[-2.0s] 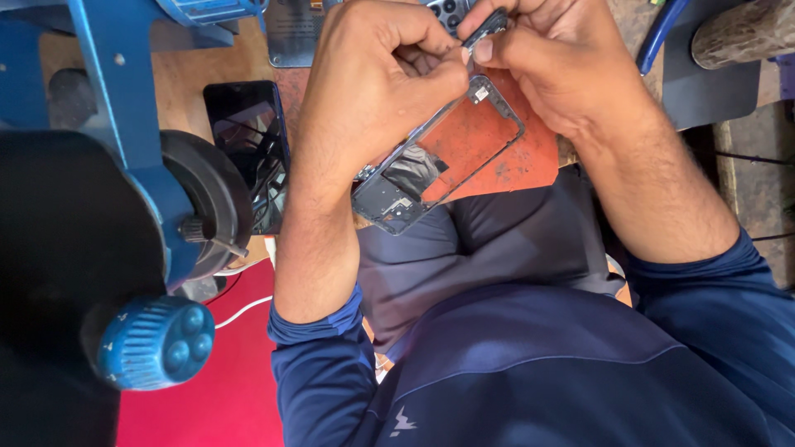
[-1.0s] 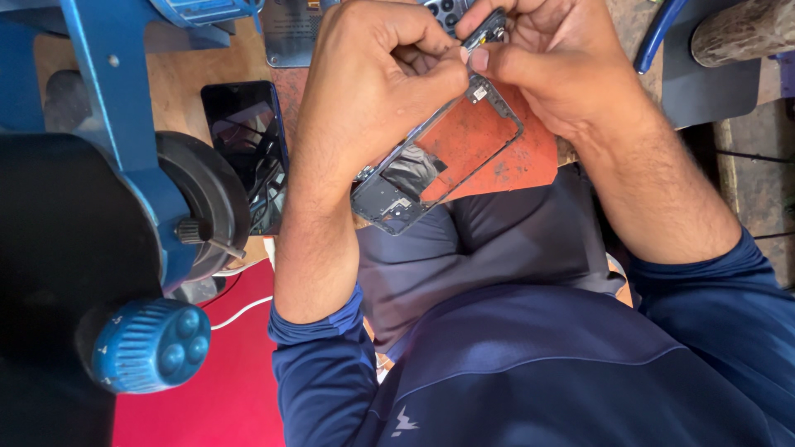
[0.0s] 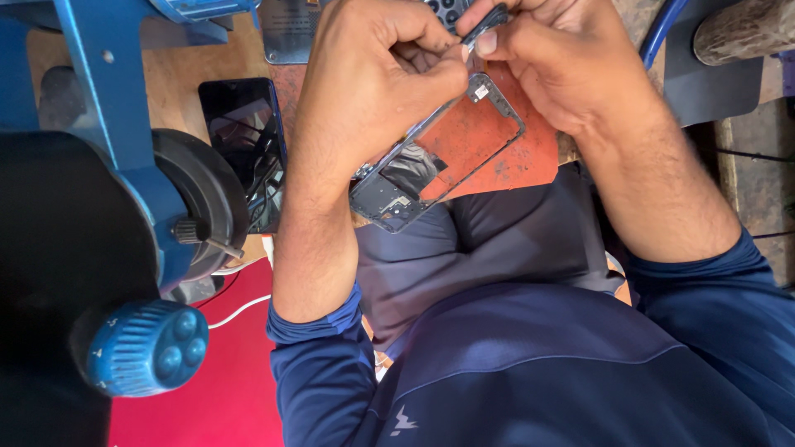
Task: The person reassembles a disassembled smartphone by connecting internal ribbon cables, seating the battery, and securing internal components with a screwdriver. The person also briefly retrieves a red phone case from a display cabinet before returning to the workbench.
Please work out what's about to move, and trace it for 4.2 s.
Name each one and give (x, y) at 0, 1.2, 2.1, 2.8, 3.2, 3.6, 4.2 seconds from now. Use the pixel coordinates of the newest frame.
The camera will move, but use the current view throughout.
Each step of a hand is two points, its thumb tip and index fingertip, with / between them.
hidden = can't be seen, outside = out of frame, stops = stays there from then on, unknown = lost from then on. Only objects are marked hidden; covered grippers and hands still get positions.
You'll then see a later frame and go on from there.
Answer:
opened smartphone with exposed battery: (447, 78) (426, 78) (456, 120) (458, 146) (448, 142) (441, 143) (441, 144)
black plastic phone midframe: (437, 153) (437, 153) (446, 191) (461, 182) (442, 164) (433, 167) (437, 175)
left hand: (454, 56)/(445, 58) (401, 52)/(422, 26) (441, 90)/(455, 75) (426, 87)/(441, 83) (433, 225)/(370, 141) (397, 210)/(357, 155) (399, 216)/(369, 165)
right hand: (486, 43)/(475, 28) outside/(527, 17) (531, 153)/(545, 140) (543, 149)/(556, 134) (531, 123)/(543, 115) (526, 172)/(515, 55) (537, 163)/(509, 71)

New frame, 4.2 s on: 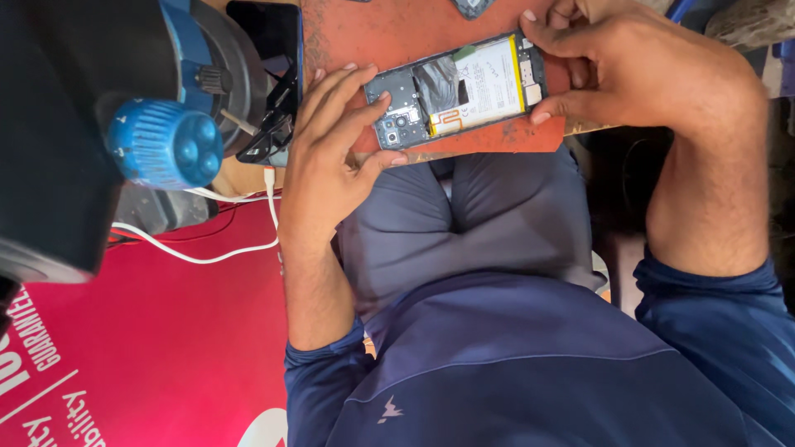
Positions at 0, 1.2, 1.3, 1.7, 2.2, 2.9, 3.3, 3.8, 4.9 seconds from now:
opened smartphone with exposed battery: (455, 91) (466, 92) (464, 93) (452, 80) (452, 80) (464, 81) (458, 83) (459, 87) (515, 68)
black plastic phone midframe: (452, 92) (463, 93) (462, 95) (453, 79) (452, 79) (464, 79) (459, 81) (459, 86) (517, 66)
left hand: (405, 161)/(384, 102) (401, 152)/(391, 106) (401, 151)/(390, 108) (390, 103)/(390, 69) (391, 92)/(398, 77) (449, 86)/(445, 81) (440, 94)/(441, 72) (447, 92)/(440, 86) (493, 83)/(499, 60)
right hand: (542, 122)/(526, 26) (508, 143)/(509, 59) (503, 141)/(502, 62) (514, 69)/(512, 39) (502, 76)/(506, 64) (488, 83)/(488, 72) (482, 100)/(487, 64) (481, 96)/(485, 82) (545, 72)/(553, 46)

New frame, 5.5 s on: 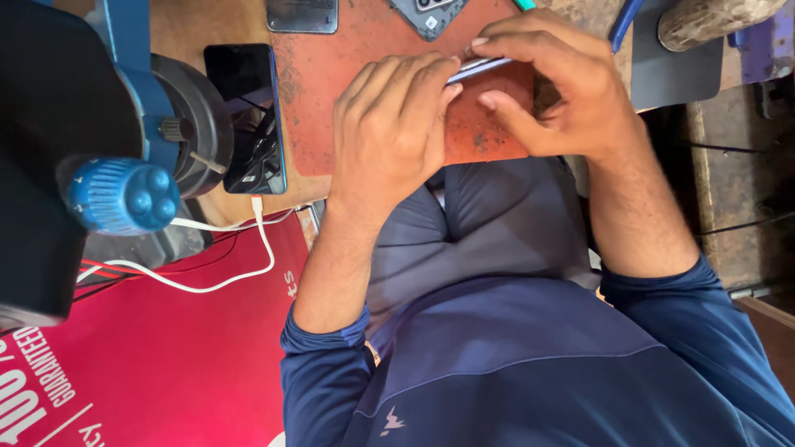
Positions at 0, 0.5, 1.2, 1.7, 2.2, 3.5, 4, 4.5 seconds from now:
opened smartphone with exposed battery: (462, 73) (461, 79) (468, 77) (463, 90) (458, 98) (463, 105) (495, 78) (498, 80)
black plastic phone midframe: (462, 72) (461, 77) (468, 75) (463, 89) (458, 98) (463, 102) (495, 76) (498, 79)
left hand: (451, 86)/(446, 61) (449, 86)/(448, 70) (450, 94)/(451, 72) (454, 102)/(451, 76) (430, 114)/(432, 82) (449, 116)/(442, 85) (486, 94)/(480, 65) (483, 93)/(480, 82)
right hand: (490, 87)/(489, 54) (492, 78)/(482, 73) (506, 69)/(506, 65) (486, 122)/(487, 57) (491, 95)/(505, 67) (500, 94)/(535, 61) (524, 70)/(520, 57) (513, 67)/(516, 70)

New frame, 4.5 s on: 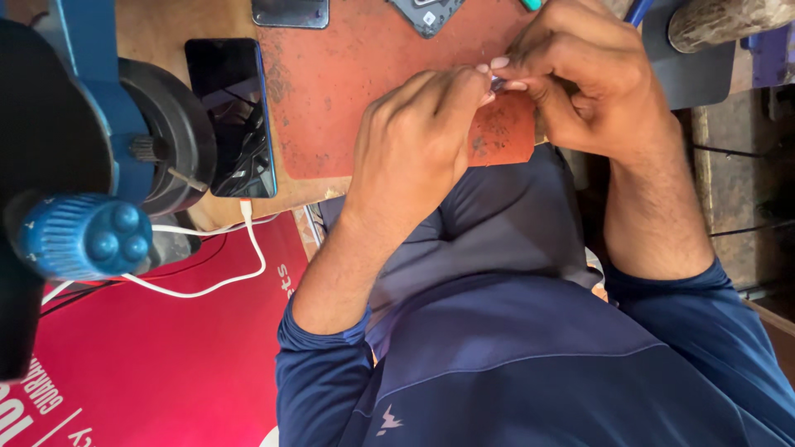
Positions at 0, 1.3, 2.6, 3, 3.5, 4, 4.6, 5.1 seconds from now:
opened smartphone with exposed battery: (494, 84) (497, 85) (505, 91) (508, 108) (461, 116) (453, 117) (447, 152) (432, 144)
black plastic phone midframe: (494, 83) (497, 82) (505, 90) (508, 110) (461, 115) (453, 116) (447, 150) (432, 143)
left hand: (479, 98)/(475, 87) (482, 101)/(474, 83) (478, 106)/(486, 88) (473, 129)/(491, 102) (441, 130)/(431, 98) (415, 141)/(392, 109) (439, 161)/(428, 114) (399, 152)/(393, 127)
right hand: (510, 70)/(513, 74) (529, 68)/(533, 61) (522, 91)/(527, 77) (522, 130)/(525, 52) (492, 113)/(506, 91) (503, 108)/(524, 78) (442, 163)/(460, 123) (467, 145)/(481, 120)

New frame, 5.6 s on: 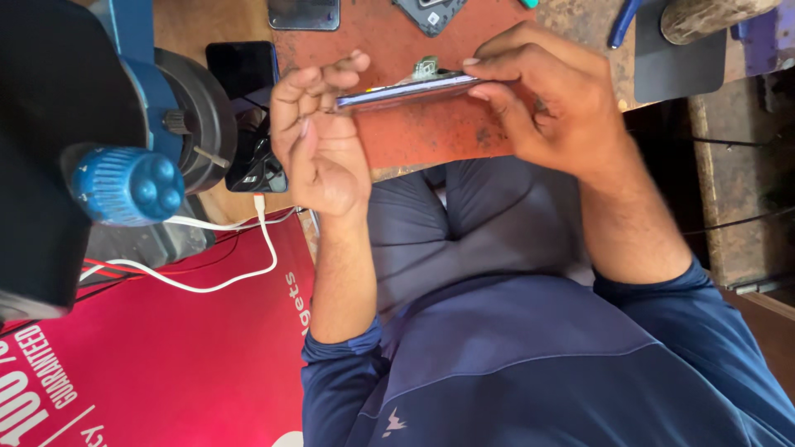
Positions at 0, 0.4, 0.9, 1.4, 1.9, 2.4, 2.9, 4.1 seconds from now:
opened smartphone with exposed battery: (429, 88) (437, 88) (446, 82) (468, 75) (478, 76) (473, 76) (439, 84) (436, 110)
black plastic phone midframe: (429, 86) (437, 86) (446, 79) (468, 73) (478, 73) (473, 73) (439, 82) (436, 107)
left hand: (316, 126)/(313, 73) (419, 98)/(414, 82) (421, 93)/(414, 72) (460, 84)/(454, 72) (452, 90)/(450, 75) (453, 89)/(452, 71) (396, 101)/(391, 76) (414, 173)/(414, 153)
right hand: (482, 86)/(485, 73) (475, 89)/(478, 83) (491, 85)/(490, 52) (488, 79)/(492, 64) (519, 68)/(524, 48) (497, 81)/(496, 58) (488, 78)/(488, 58) (461, 136)/(450, 137)

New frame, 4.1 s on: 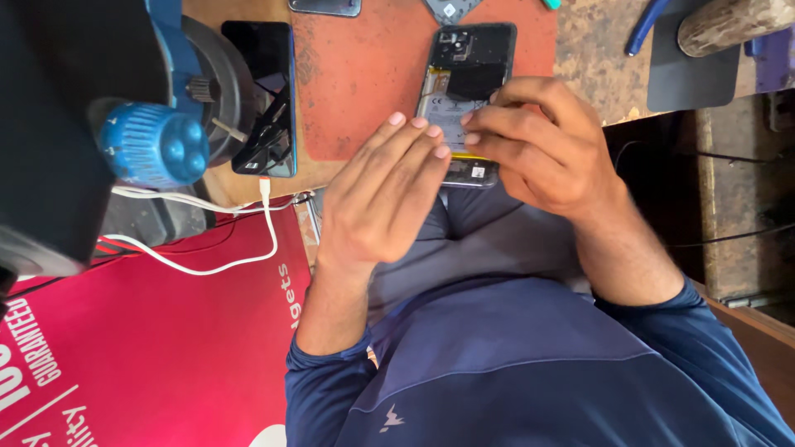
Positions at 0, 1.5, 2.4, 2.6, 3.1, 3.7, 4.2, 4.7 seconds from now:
opened smartphone with exposed battery: (462, 104) (465, 92) (470, 76) (470, 74) (471, 71) (478, 66) (473, 69) (478, 63)
black plastic phone midframe: (462, 102) (463, 90) (470, 76) (470, 74) (471, 71) (478, 66) (473, 69) (478, 63)
left hand: (435, 166)/(438, 145) (468, 145)/(461, 144) (480, 119)/(477, 69) (478, 116)/(469, 67) (474, 105)/(471, 38) (479, 98)/(468, 46) (484, 121)/(471, 39) (484, 109)/(475, 23)
right hand: (482, 133)/(473, 132) (496, 188)/(541, 69) (508, 137)/(525, 40) (521, 109)/(521, 66) (509, 115)/(523, 62) (518, 128)/(534, 90) (559, 159)/(515, 97) (581, 100)/(553, 61)

